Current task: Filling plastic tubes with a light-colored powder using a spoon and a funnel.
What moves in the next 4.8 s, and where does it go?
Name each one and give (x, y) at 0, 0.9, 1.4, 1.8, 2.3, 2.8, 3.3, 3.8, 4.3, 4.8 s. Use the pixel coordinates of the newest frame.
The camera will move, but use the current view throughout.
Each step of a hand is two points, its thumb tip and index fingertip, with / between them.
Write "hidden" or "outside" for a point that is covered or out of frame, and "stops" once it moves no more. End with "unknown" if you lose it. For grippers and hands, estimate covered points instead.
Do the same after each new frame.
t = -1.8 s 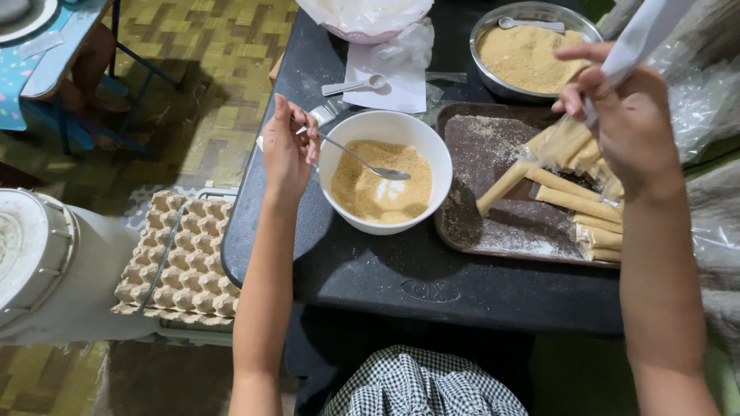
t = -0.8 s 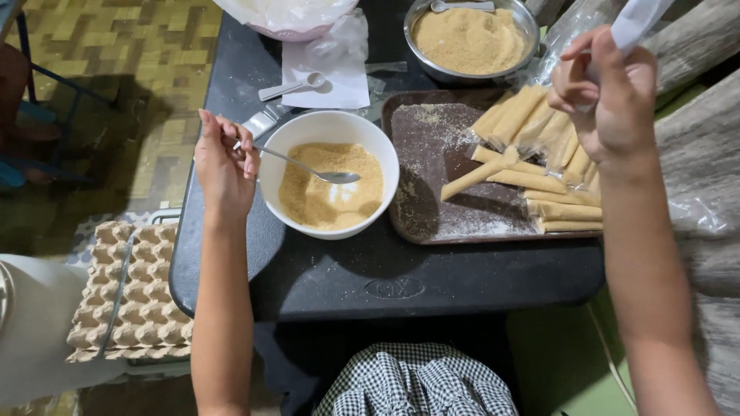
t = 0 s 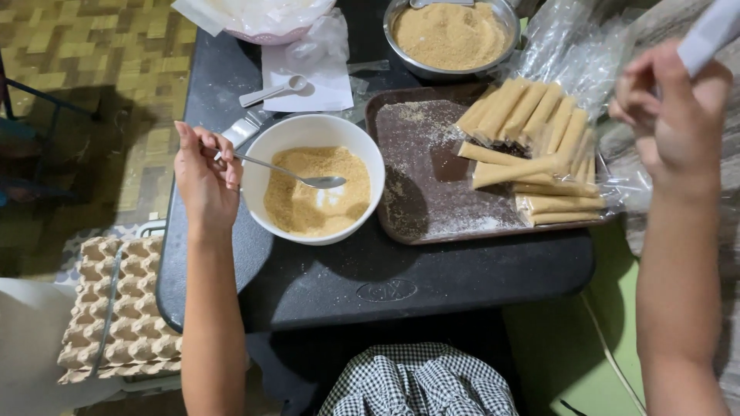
metal spoon: (291, 174) (287, 176) (272, 186) (283, 184) stops
white paper funnel: (705, 37) (612, 81) (391, 59) (380, 148) (404, 104) (407, 99) (432, 83) (435, 80) (423, 88) (418, 94)
powder-filled plastic tube: (517, 171) (512, 187) stops
clear plastic tube: hidden hidden hidden hidden hidden hidden hidden (199, 200) (203, 138) (404, 153)
left hand: (180, 126)/(213, 145) (185, 125)/(218, 145) (199, 123)/(235, 144) (214, 127)/(249, 145) (253, 175)/(249, 150) (250, 172)/(243, 174) (216, 137)/(204, 126) (219, 146)/(215, 151) (199, 106)/(189, 88) (370, 146)/(389, 130)
right hand: (662, 43)/(637, 79) (578, 125)/(565, 132) (403, 119)/(403, 123) (400, 166)/(410, 167) (402, 141)/(410, 152) (405, 141)/(411, 155) (409, 140)/(421, 164) (412, 134)/(410, 157) (407, 141)/(396, 153) (411, 136)/(390, 151)

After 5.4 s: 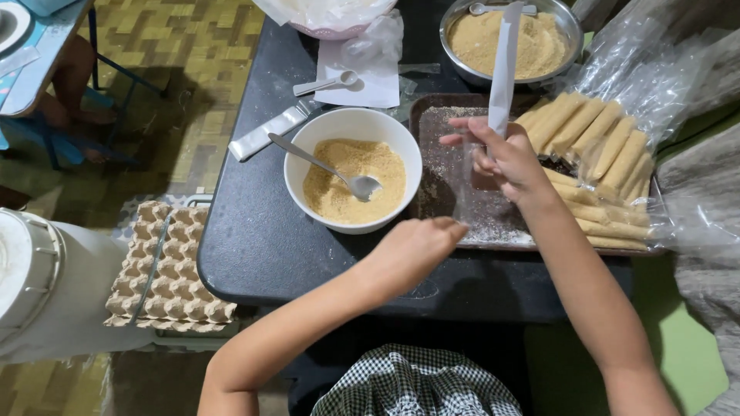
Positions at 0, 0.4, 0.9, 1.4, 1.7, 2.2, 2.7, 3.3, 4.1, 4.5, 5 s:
white paper funnel: (504, 69) (526, 65) (537, 71) (593, 60) (602, 61) (629, 61) (541, 58) (441, 138) (348, 113) (350, 113) (361, 120)
clear plastic tube: (465, 185) (480, 185) (476, 193) (493, 190) (491, 196) (491, 157) (465, 157) (475, 192) (488, 191) stops
left hand: (439, 236)/(463, 234) (466, 280)/(476, 266) (486, 243)/(443, 241) (465, 235)/(458, 237) (499, 243)/(487, 209) (439, 200)/(444, 196) (428, 167)/(427, 164) (448, 160)/(453, 129) (363, 117)/(353, 110) (364, 119)/(354, 114) (379, 133)/(371, 123)
right hand: (471, 122)/(453, 128) (474, 119)/(468, 120) (480, 113)/(475, 114) (533, 85)/(524, 85) (541, 83)/(533, 84) (576, 73)/(564, 73) (514, 102)/(523, 91) (436, 172)/(446, 167) (441, 160)/(446, 157) stops

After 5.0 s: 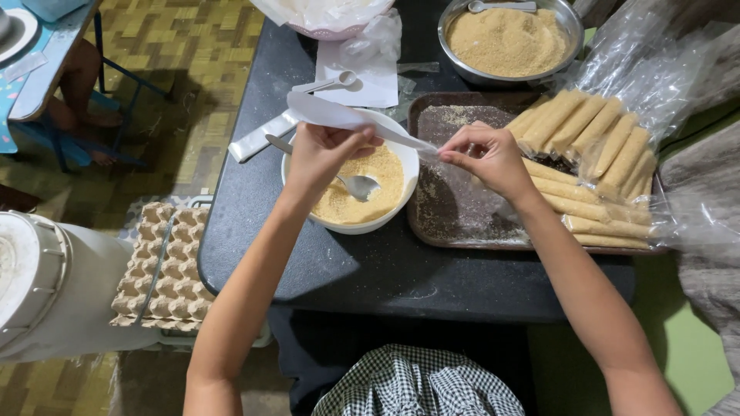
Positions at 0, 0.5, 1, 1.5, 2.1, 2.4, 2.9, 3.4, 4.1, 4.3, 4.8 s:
white paper funnel: (358, 121) (371, 138) (383, 133) (395, 117) (397, 104) (408, 129) (398, 129) (407, 132) (404, 146) (404, 151) (398, 156)
clear plastic tube: (486, 194) (477, 195) (467, 194) (471, 195) (475, 192) (464, 195) (465, 199) stops
left hand: (376, 134)/(368, 123) (389, 148)/(388, 129) (399, 150)/(403, 126) (309, 108)/(300, 85) (349, 123)/(345, 107) (412, 141)/(405, 143) (396, 139)/(400, 139) (412, 152)/(421, 148) (405, 167)/(422, 162) (399, 168)/(420, 162) (392, 173)/(417, 159)
right hand: (437, 158)/(441, 154) (431, 170)/(429, 152) (432, 167)/(427, 155) (438, 155)/(434, 150) (440, 152)/(429, 142) (438, 158)/(426, 149) (440, 159)/(427, 155) (439, 167)/(427, 153) (434, 163)/(426, 143) (432, 166)/(424, 143) (433, 168)/(427, 151)

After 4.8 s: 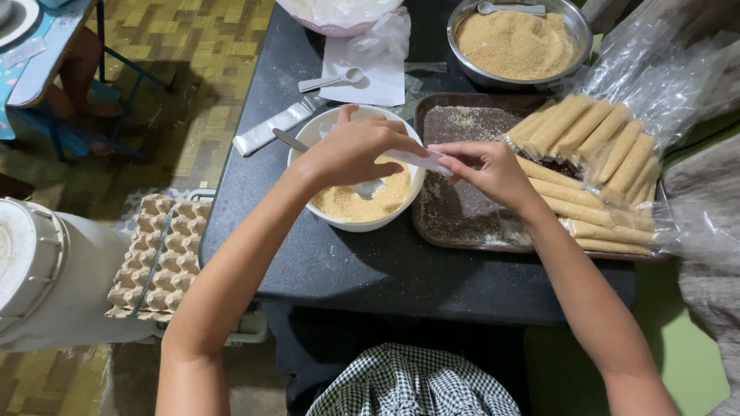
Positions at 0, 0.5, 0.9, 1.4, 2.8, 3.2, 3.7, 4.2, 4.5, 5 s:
metal spoon: (298, 144) (298, 144) (333, 165) (356, 168) (334, 124) (301, 110) (305, 153) (325, 166) (336, 168) (336, 168)
white paper funnel: (405, 154) (392, 127) (388, 127) (390, 125) (385, 146) (385, 150) (386, 139) stops
clear plastic tube: (474, 199) (484, 200) (496, 208) (499, 209) (489, 207) (487, 207) (477, 203) (477, 202) (471, 200) (470, 200)
left hand: (398, 171)/(424, 157) (343, 135)/(345, 103) (289, 121)/(284, 105) (329, 125)/(350, 142) (271, 62)/(289, 84) (228, 56)/(252, 77) (231, 93)/(259, 113) (283, 117)/(292, 119) (307, 127)/(300, 98) (361, 111)/(364, 116)
right hand: (439, 166)/(433, 149) (445, 159)/(440, 138) (441, 157)/(437, 140) (443, 156)/(438, 142) (436, 170)/(426, 156) (438, 167)/(428, 157) (442, 156)/(434, 148) (445, 151)/(438, 144) (441, 153)/(435, 145) (438, 164)/(429, 155)

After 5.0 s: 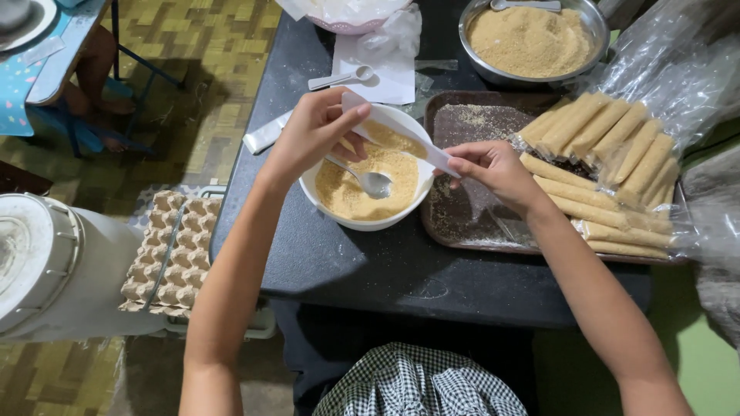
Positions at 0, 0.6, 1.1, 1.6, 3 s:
white paper funnel: (397, 133) (402, 121) (404, 119) (408, 115) (430, 100)
left hand: (371, 111)/(374, 115) (379, 87)/(367, 117) (381, 84)/(364, 118) (386, 74)/(364, 109) (283, 110)/(270, 97)

